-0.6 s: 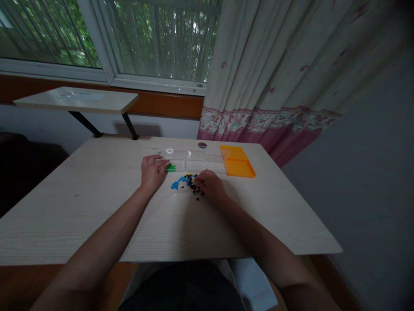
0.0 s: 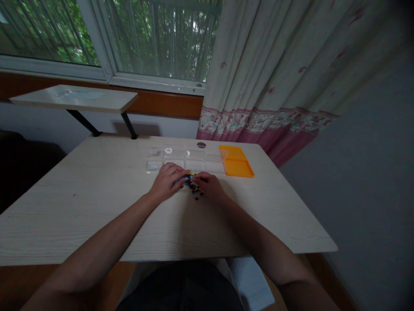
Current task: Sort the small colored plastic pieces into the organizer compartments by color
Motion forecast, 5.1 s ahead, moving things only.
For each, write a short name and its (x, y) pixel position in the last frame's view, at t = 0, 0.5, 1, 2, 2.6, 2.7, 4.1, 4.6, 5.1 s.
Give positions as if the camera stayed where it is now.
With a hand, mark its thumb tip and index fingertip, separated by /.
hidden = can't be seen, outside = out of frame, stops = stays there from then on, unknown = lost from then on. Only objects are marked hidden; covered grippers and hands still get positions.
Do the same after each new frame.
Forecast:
small green plastic piece: hidden hidden hidden hidden hidden hidden hidden (191, 179) (183, 173)
left hand: (185, 179)/(190, 172) (190, 185)/(193, 178) (185, 179)/(189, 176) (170, 166)/(170, 166) (184, 193)/(180, 180) (184, 193)/(183, 180) (188, 182)/(192, 175) (189, 182)/(192, 176) (181, 176)/(186, 171)
right hand: (192, 178)/(192, 181) (192, 181)/(190, 184) (193, 179)/(188, 181) (208, 167)/(204, 166) (208, 177)/(203, 176) (206, 176)/(203, 177) (196, 175)/(194, 177) (192, 178)/(190, 181) (193, 176)/(188, 177)

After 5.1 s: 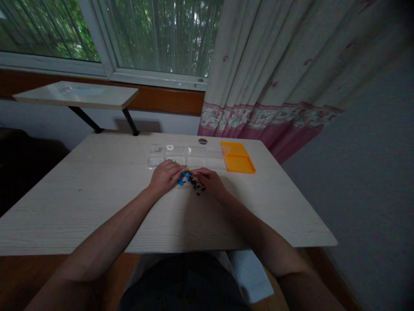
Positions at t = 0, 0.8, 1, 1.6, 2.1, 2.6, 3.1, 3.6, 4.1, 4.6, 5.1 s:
small blue plastic piece: hidden hidden hidden hidden hidden hidden (189, 176) (190, 176) (190, 176) (194, 173) (199, 164)
small green plastic piece: (184, 169) (169, 161) hidden hidden hidden hidden hidden hidden hidden hidden hidden
left hand: (183, 172)/(187, 168) (168, 159)/(167, 161) (172, 162)/(172, 161) (184, 185)/(181, 178) (186, 183)/(182, 179) (185, 176)/(184, 176) (189, 175)/(186, 179) (188, 173)/(186, 176) (188, 174)/(187, 176) (185, 170)/(188, 170) (181, 166)/(183, 168)
right hand: (195, 172)/(190, 173) (200, 169)/(196, 168) (200, 168)/(196, 168) (201, 169)/(196, 168) (200, 169)/(196, 169) (199, 170)/(195, 171) (191, 178)/(188, 176) (191, 177)/(190, 177) (191, 177)/(190, 178) (197, 173)/(195, 174) (207, 164)/(206, 163)

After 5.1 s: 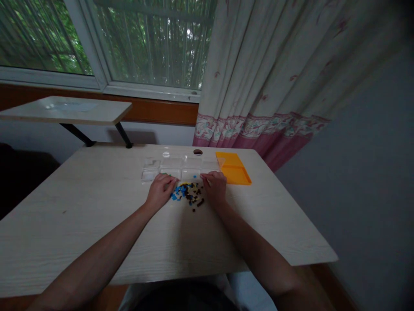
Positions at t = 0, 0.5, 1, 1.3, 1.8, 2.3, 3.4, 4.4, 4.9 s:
small blue plastic piece: hidden hidden hidden hidden (178, 189) (184, 189) (200, 179) stops
left hand: (176, 180)/(178, 182) (178, 187)/(177, 186) (180, 191)/(181, 188) (181, 192)/(180, 190) (180, 190)/(179, 189) (183, 189)/(181, 192) (172, 182)/(175, 183) (175, 193)/(175, 190) (177, 193)/(176, 192)
right hand: (202, 176)/(201, 175) (203, 177)/(202, 177) (203, 178)/(201, 178) (202, 179)/(201, 179) (200, 182)/(198, 181) (186, 195)/(183, 189) (203, 180)/(201, 179) stops

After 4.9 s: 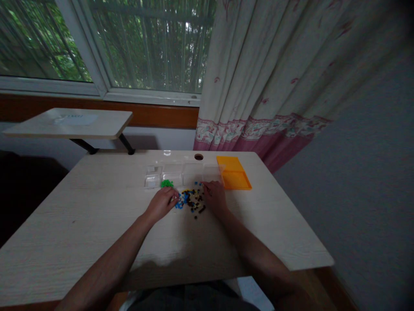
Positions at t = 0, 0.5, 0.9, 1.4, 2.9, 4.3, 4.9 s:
right hand: (204, 186)/(201, 184) (204, 186)/(201, 183) (204, 186)/(201, 184) (204, 186)/(201, 184) (203, 186)/(200, 184) (204, 187)/(200, 185) (188, 203)/(185, 200)

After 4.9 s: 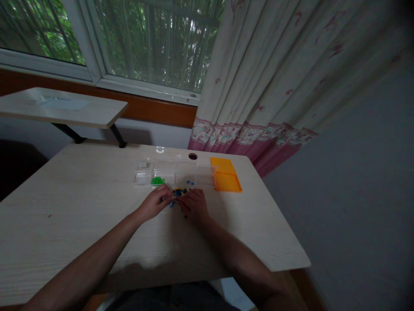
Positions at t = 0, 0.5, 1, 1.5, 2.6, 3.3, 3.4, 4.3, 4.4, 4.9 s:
small blue plastic piece: (177, 198) (177, 200) (195, 183) hidden hidden hidden hidden hidden hidden hidden
left hand: (174, 197)/(171, 201) (175, 198)/(172, 203) (167, 191)/(161, 198) (167, 194)/(159, 200) (168, 198)/(167, 199) (163, 200)/(167, 199) (164, 203)/(167, 200) (169, 200)/(167, 199) (169, 200)/(167, 199) (174, 197)/(172, 200)
right hand: (178, 202)/(176, 199) (178, 203)/(175, 202) (198, 184)/(197, 183) (197, 184)/(195, 181) (197, 185)/(195, 183) (197, 185)/(195, 184) (197, 185)/(195, 184) (197, 185)/(194, 184) (197, 185)/(194, 184) (177, 204)/(174, 198)

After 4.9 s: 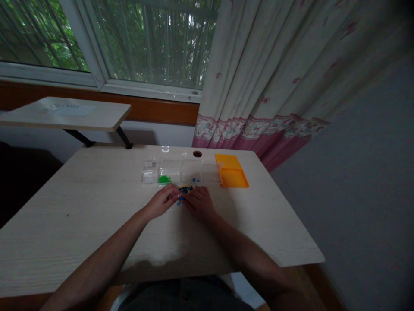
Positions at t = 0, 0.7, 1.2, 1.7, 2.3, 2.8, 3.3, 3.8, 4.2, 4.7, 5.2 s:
small blue plastic piece: (180, 196) (181, 198) (201, 181) hidden hidden hidden hidden hidden hidden hidden hidden
left hand: (180, 195)/(178, 198) (180, 195)/(178, 202) (173, 188)/(176, 191) (171, 187)/(172, 190) (178, 201)/(176, 193) (177, 196)/(175, 195) (167, 187)/(167, 188) (172, 192)/(172, 190) (174, 192)/(173, 192) (177, 199)/(173, 196) (178, 196)/(175, 196)
right hand: (184, 202)/(180, 195) (183, 203)/(180, 202) (202, 182)/(202, 182) (202, 182)/(202, 182) stops

